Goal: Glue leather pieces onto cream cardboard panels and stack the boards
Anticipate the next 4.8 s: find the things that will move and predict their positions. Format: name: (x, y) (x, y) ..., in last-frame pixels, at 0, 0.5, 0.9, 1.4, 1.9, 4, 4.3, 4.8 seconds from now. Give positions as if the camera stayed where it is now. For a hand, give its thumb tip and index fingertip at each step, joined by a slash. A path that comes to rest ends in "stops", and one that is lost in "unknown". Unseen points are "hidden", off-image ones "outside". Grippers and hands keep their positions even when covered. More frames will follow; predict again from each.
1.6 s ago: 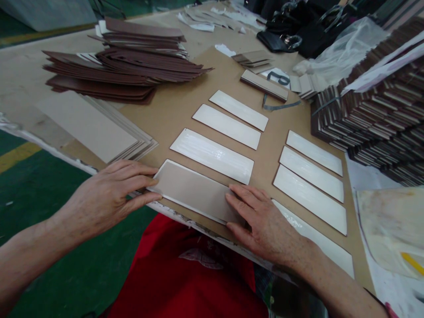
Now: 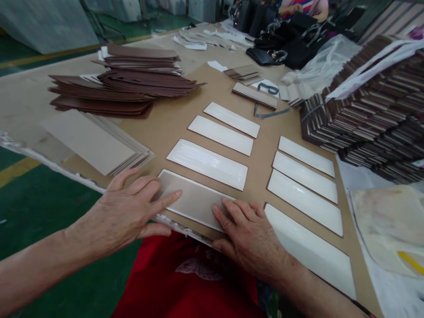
cream panel with beige facing: (194, 200) (202, 202) (200, 202) (199, 217) (224, 171) (257, 94) stops
beige rectangular sheet: (86, 140) (86, 140) (86, 140) (86, 140) (86, 140) (86, 140) (86, 140) (102, 150)
right hand: (212, 244)/(214, 210) (250, 233)/(253, 211) (223, 253)/(227, 216) (230, 241)/(227, 234) (273, 197)/(263, 186) (275, 97)/(278, 97) (261, 109)/(265, 120) (234, 175)/(219, 172)

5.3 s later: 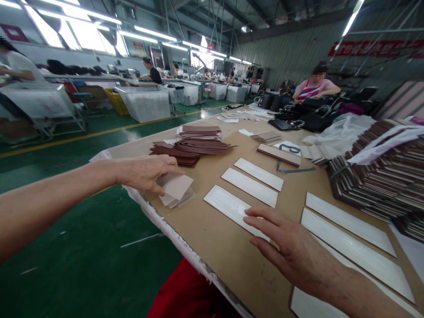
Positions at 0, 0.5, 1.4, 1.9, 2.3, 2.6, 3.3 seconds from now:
beige rectangular sheet: (174, 184) (226, 202) (285, 215) (254, 232) (238, 231) (237, 230) (233, 228)
cream glue-coated panel: (235, 210) (237, 218) (242, 235) (226, 238) (228, 243) (227, 242) (228, 246)
left hand: (165, 191)/(185, 175) (230, 224)/(255, 194) (226, 234)/(241, 210) (195, 218)/(209, 191) (201, 219)/(214, 196) (203, 220)/(213, 196) (205, 216)/(214, 198)
right hand: (255, 236)/(242, 221) (257, 235)/(250, 208) (325, 274)/(318, 242) (296, 277)/(285, 244) (278, 265)/(266, 236) (274, 264)/(263, 235) (271, 263)/(260, 237)

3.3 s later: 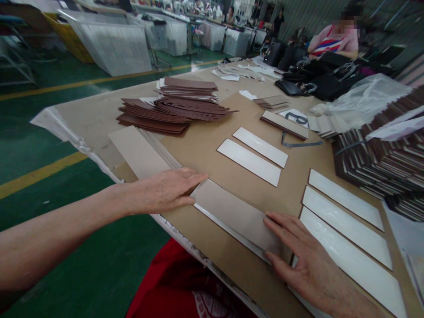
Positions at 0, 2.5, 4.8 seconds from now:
beige rectangular sheet: (233, 215) (229, 212) (295, 121)
left hand: (198, 199)/(209, 177) (208, 229)/(221, 208) (263, 108)/(274, 110)
right hand: (273, 248)/(262, 220) (235, 261)/(240, 225) (329, 141)/(319, 131)

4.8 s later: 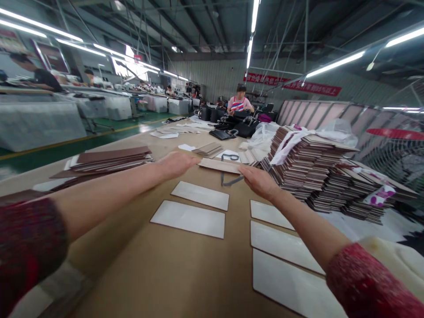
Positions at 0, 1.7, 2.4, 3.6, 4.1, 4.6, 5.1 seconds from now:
cream glue-coated panel: (189, 218) (190, 220) (178, 270) (162, 317) stops
left hand: (188, 164)/(199, 162) (170, 210)/(183, 194) (126, 268)/(149, 237) outside/(0, 278) outside/(17, 271) outside/(22, 270) outside/(4, 263)
right hand: (246, 176)/(237, 170) (219, 210)/(216, 202) (223, 301)/(221, 258) outside outside outside outside

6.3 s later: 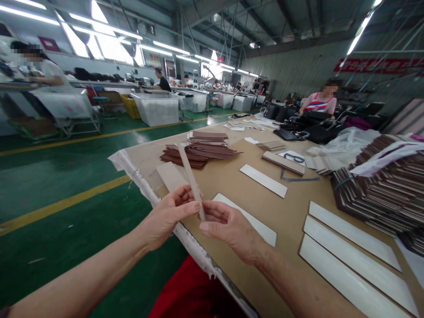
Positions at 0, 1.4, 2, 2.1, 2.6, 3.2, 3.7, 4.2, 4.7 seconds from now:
cream glue-coated panel: (249, 220) (249, 220) (252, 228) (252, 232) (239, 219) (230, 206) (227, 206) (229, 210) (234, 225)
beige rectangular sheet: (192, 179) (281, 201) (302, 210) (287, 213) (256, 228) (242, 223) (239, 223) stops
left hand: (203, 202)/(202, 191) (183, 195)/(178, 184) (224, 226)/(237, 201) (222, 229)/(236, 201) (211, 212)/(218, 190) (210, 213)/(218, 189) (211, 212)/(218, 190) (213, 214)/(219, 194) (214, 216)/(222, 209)
right hand: (199, 229)/(198, 205) (310, 247)/(308, 220) (332, 270)/(329, 239) (323, 272)/(317, 240) (288, 264)/(280, 234) (277, 260)/(266, 232) (274, 259)/(263, 232) (273, 259)/(261, 234) (271, 264)/(261, 237)

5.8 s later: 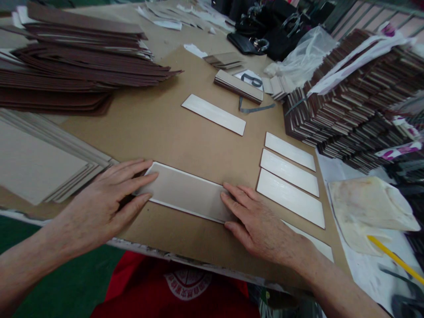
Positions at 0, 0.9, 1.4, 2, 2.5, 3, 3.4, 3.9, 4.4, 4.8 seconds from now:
cream glue-coated panel: (185, 210) (188, 210) (191, 211) (183, 233) (182, 262) hidden hidden hidden hidden hidden
beige rectangular sheet: (187, 192) (192, 192) (196, 196) (188, 219) (187, 257) (249, 83) (246, 78) (243, 82) (245, 75) (245, 75)
cream glue-coated panel: (214, 114) (214, 114) (214, 114) (214, 114) (214, 114) (214, 114) (214, 114) (214, 114) (214, 114) (213, 123)
left hand: (148, 195)/(159, 177) (156, 204)/(168, 183) (163, 220)/(176, 186) (147, 248)/(166, 207) unknown
right hand: (229, 222)/(220, 197) (214, 231)/(210, 200) (221, 243)/(223, 206) (213, 302)/(219, 220) (236, 259)/(225, 247) (278, 106)/(269, 101) (269, 88)/(264, 86) (264, 92)/(264, 89) (253, 94)/(251, 95) (234, 144)/(235, 126)

